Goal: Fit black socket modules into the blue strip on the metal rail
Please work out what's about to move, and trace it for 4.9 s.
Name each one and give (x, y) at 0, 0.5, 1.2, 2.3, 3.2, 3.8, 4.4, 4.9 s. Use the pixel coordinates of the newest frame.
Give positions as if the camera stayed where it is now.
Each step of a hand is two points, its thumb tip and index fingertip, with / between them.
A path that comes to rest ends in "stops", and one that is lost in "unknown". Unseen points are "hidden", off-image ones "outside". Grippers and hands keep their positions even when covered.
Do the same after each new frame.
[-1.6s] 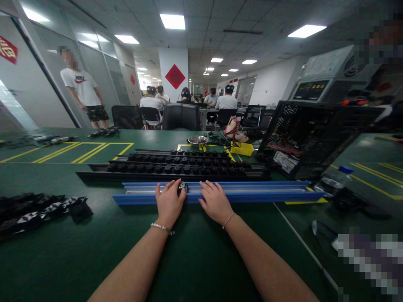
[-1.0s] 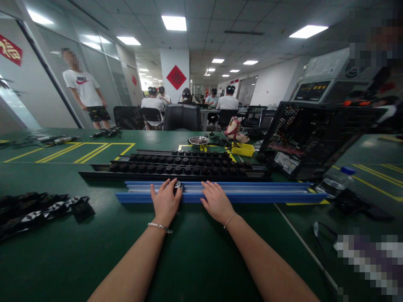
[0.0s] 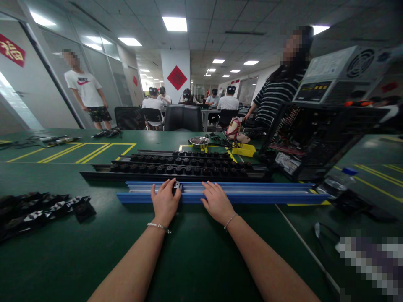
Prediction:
black socket module: (178, 186) (175, 187) (171, 187) (159, 186) (151, 185) (147, 185) (142, 185) (138, 185)
left hand: (177, 188)/(176, 179) (174, 188)/(173, 180) (171, 187)/(169, 179) (159, 187)/(158, 179) (151, 187)/(149, 177) (147, 185)/(144, 177) (144, 185)/(140, 178) (140, 184)/(137, 178)

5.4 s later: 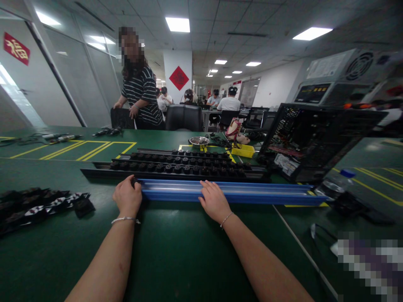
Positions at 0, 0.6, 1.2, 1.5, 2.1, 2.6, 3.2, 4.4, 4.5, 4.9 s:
black socket module: (134, 182) (127, 181) (126, 181) (124, 181) (121, 181) (106, 182) (107, 192) hidden hidden hidden
long black socket strip: (178, 171) (178, 171) (178, 171) (178, 171) (178, 171) (178, 171) (178, 171) (176, 171) (178, 172) (187, 173)
left hand: (135, 182)/(133, 176) (129, 182)/(125, 176) (129, 182)/(123, 177) (127, 183)/(122, 176) (124, 183)/(118, 177) (110, 184)/(104, 178) (113, 191)/(105, 187) (116, 176)/(114, 170) (118, 177)/(117, 170) (128, 177)/(130, 172)
right hand: (200, 198)/(198, 193) (200, 198)/(199, 193) (200, 198)/(199, 193) (200, 198)/(199, 193) (200, 198)/(199, 193) (200, 198)/(199, 193) (200, 198)/(199, 193) (244, 182)/(248, 175) (244, 182)/(250, 171) (251, 182)/(261, 168)

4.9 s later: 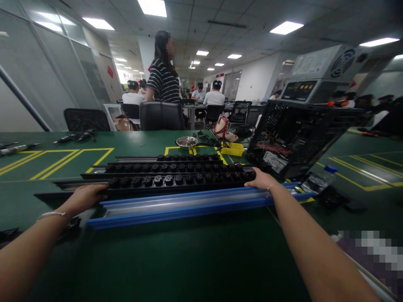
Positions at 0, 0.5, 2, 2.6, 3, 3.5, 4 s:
long black socket strip: (176, 183) (189, 174) (201, 207) (200, 211) stops
black socket module: hidden hidden (149, 211) (149, 211) (147, 212) (132, 215) (122, 217)
left hand: (103, 196)/(105, 188) (104, 189)/(100, 183) (134, 227)/(141, 219) (152, 216)/(149, 201) (149, 215)/(148, 202) (133, 215)/(132, 203) (124, 216)/(123, 204)

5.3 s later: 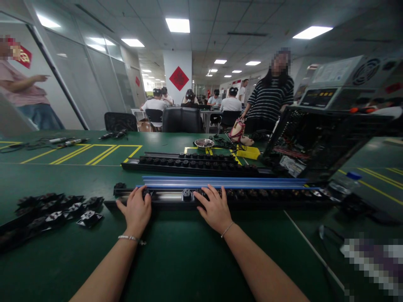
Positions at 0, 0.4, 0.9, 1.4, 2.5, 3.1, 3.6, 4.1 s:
black socket module: (146, 194) (142, 192) (136, 191) (128, 192) (115, 194) (108, 193) (107, 193) (105, 195)
left hand: (146, 193)/(146, 187) (142, 193)/(141, 186) (137, 192)/(136, 186) (129, 191)/(127, 187) (116, 192)/(112, 188) (111, 192)/(104, 187) (109, 192)/(102, 187) (106, 194)/(98, 189)

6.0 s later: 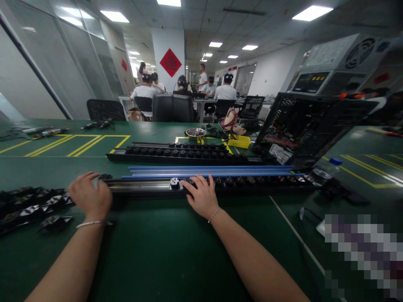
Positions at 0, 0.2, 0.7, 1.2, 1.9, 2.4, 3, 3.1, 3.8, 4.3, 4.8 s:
black socket module: (175, 183) (175, 183) (174, 183) (173, 182) (168, 183) (163, 183) (160, 183) (159, 183) (153, 183) (150, 183) (147, 183)

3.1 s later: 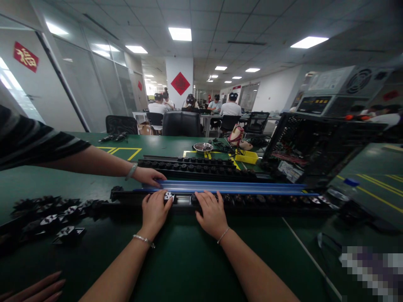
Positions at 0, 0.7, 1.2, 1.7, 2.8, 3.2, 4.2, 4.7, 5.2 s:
black socket module: (169, 197) (163, 197) (160, 197) (157, 197) (161, 197) (163, 195) (144, 196) (138, 197) (135, 196)
left hand: (170, 197)/(168, 192) (165, 197)/(163, 191) (163, 196)/(161, 191) (159, 196)/(157, 191) (163, 196)/(160, 191) (164, 196)/(161, 191) (146, 195)/(146, 191) (141, 195)/(142, 190) (137, 194)/(138, 190)

